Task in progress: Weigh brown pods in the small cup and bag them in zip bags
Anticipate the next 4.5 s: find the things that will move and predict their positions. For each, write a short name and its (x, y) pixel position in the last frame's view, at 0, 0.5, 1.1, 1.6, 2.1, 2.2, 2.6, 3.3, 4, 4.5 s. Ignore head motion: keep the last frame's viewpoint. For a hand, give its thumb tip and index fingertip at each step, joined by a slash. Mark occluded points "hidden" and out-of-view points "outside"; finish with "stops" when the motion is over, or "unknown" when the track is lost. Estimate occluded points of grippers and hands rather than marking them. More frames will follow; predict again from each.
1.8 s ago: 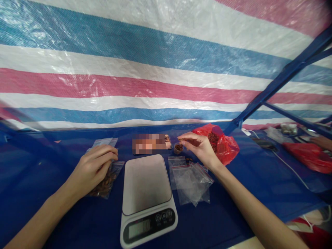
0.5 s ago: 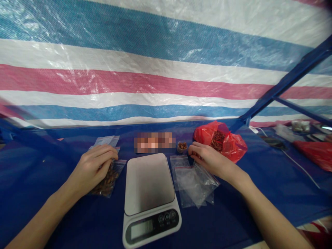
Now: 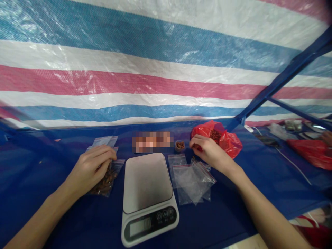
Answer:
right hand: (194, 146)/(191, 149) (189, 140)/(187, 139) (195, 151)/(195, 154) (189, 137)/(187, 137) (212, 140)/(209, 140) (214, 136)/(210, 136) (195, 136)/(193, 137) (186, 139)/(182, 139) (195, 232)/(194, 246) (183, 154)/(182, 137)

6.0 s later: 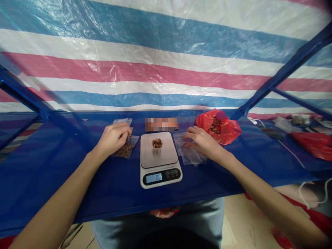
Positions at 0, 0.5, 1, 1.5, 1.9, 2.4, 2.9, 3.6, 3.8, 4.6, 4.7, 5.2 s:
small clear plastic cup: (157, 145) (157, 145) (157, 145) (157, 145) (156, 146) (154, 137) (146, 134) (185, 124) stops
clear zip bag: (190, 149) (182, 138) (161, 112) (153, 123) (145, 135) (147, 140) (145, 140) (140, 130) (146, 138) (162, 143) (162, 143) (166, 148)
left hand: (126, 131)/(130, 137) (130, 123)/(137, 127) (157, 108)/(170, 101) (152, 121)/(155, 120) (146, 129)/(148, 131) (150, 138)/(152, 135) (148, 136)/(152, 131) (149, 121)/(142, 118) (155, 124)/(150, 127) (156, 129)/(157, 138) (156, 130)/(158, 138) (164, 134)/(164, 142)
right hand: (185, 143)/(184, 142) (189, 127)/(188, 130) (170, 116)/(161, 117) (172, 127)/(159, 125) (155, 152)/(155, 143) (156, 142)/(154, 133) (152, 135)/(140, 129) (184, 126)/(185, 125) (183, 126)/(185, 124) (169, 132)/(171, 141) (170, 132)/(172, 141) (167, 135)/(168, 145)

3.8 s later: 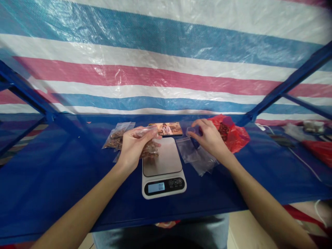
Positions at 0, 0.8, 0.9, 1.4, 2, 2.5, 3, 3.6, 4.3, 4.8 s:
clear zip bag: (149, 145) (166, 150) (167, 151) (170, 156) (170, 156) (122, 133) (123, 137) stops
left hand: (160, 130)/(154, 132) (160, 136)/(161, 145) (161, 136)/(162, 145) (169, 142)/(169, 150) (167, 146)/(169, 151) (124, 120)/(120, 120) (111, 122)/(105, 126) (114, 126)/(97, 135) (119, 128)/(110, 127) (121, 125)/(112, 113)
right hand: (188, 132)/(190, 130) (174, 139)/(176, 149) (174, 139)/(176, 148) (172, 143)/(173, 153) (175, 146)/(180, 154) (218, 134)/(216, 134) (217, 130)/(213, 132) (217, 129)/(215, 131) (218, 128)/(216, 130) (213, 119)/(210, 121)

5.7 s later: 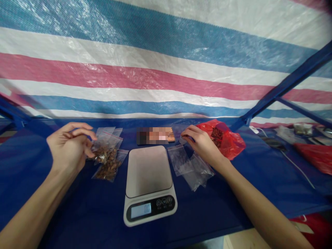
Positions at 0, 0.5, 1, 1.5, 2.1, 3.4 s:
left hand: (87, 141)/(91, 128) (92, 131)/(80, 127) (89, 138)/(81, 137) (90, 136)/(83, 124) (96, 138)/(91, 135) (104, 147)/(110, 155)
right hand: (184, 135)/(180, 138) (187, 135)/(183, 138) (214, 126)/(203, 124) (211, 136)/(207, 135) (206, 134)/(204, 132) (211, 134)/(204, 130)

